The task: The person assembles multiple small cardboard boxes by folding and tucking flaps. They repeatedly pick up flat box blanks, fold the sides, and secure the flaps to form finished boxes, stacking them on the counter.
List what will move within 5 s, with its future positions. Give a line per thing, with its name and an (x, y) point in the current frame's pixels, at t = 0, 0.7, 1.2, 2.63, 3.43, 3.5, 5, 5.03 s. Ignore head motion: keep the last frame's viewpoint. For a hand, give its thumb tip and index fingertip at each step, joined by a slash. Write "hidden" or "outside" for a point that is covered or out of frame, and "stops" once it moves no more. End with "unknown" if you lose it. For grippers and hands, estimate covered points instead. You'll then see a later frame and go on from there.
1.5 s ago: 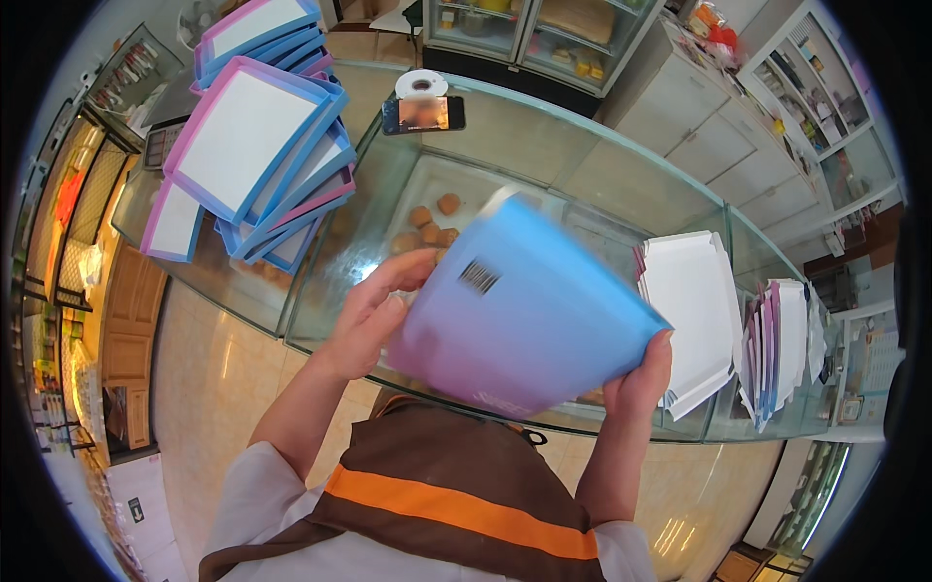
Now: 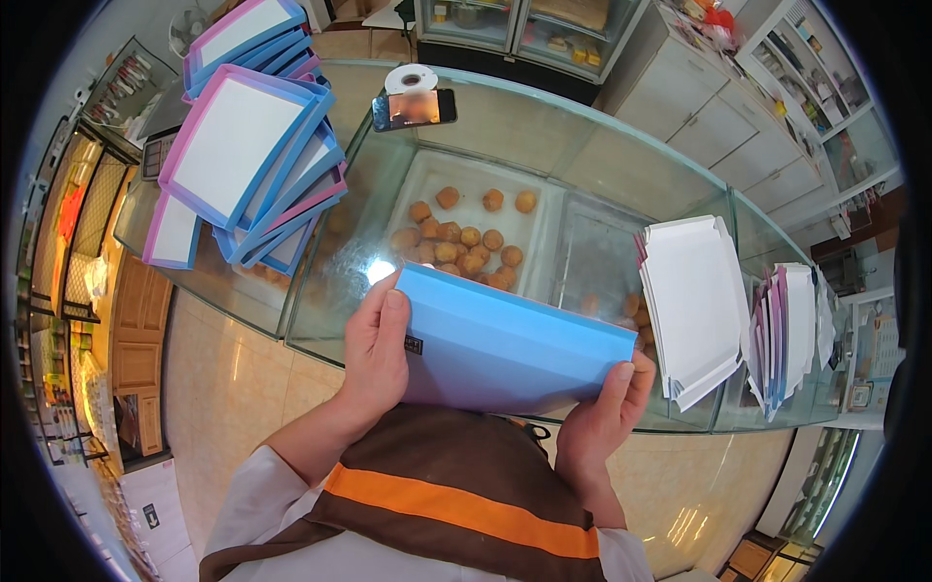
pink and blue cardboard box: (510, 346) (536, 317) (508, 313) (535, 297) (486, 285) (485, 285) (184, 148) (133, 168)
left hand: (399, 292)/(417, 274) (416, 288)/(430, 288) (438, 368)/(439, 362) (469, 372)/(464, 357) (496, 393)/(502, 372) (497, 390)/(503, 371) (213, 252)/(206, 234) (169, 260)/(158, 248)
right hand: (630, 366)/(614, 352) (668, 338)/(648, 330) (554, 391)/(541, 385) (484, 372)/(482, 367) (531, 380)/(525, 370) (532, 381)/(528, 371) (590, 365)/(623, 334) (601, 360)/(634, 329)

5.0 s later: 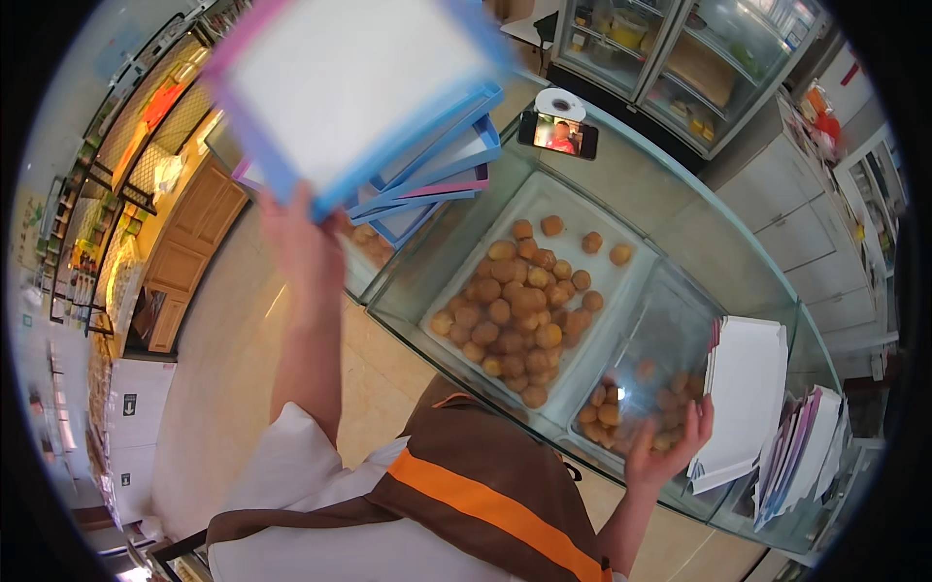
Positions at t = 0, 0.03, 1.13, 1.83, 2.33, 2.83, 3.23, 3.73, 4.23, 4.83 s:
pink and blue cardboard box: (357, 84) (283, 81) (290, 151) stops
pink and blue cardboard box: (744, 397) (744, 397) (741, 394) (775, 366) (635, 378) (617, 411) (623, 401) (619, 387) (640, 371) (629, 349)
left hand: (331, 200)/(327, 180) (275, 190)/(265, 174) (272, 248)/(275, 243) (494, 328)/(498, 314) (575, 337)/(577, 247) (535, 360)/(578, 306) (550, 346)/(550, 316) (546, 324)/(544, 278) (562, 311)/(568, 288) (540, 282)/(553, 279)
right hand: (646, 422)/(686, 401) (656, 420)/(695, 400) (706, 387)/(711, 390) (771, 449)/(766, 440) (706, 437)/(715, 421) (726, 476)/(701, 413) (723, 461)/(707, 439) (718, 442)/(701, 432) (746, 434)/(727, 423) (744, 392)/(725, 378)

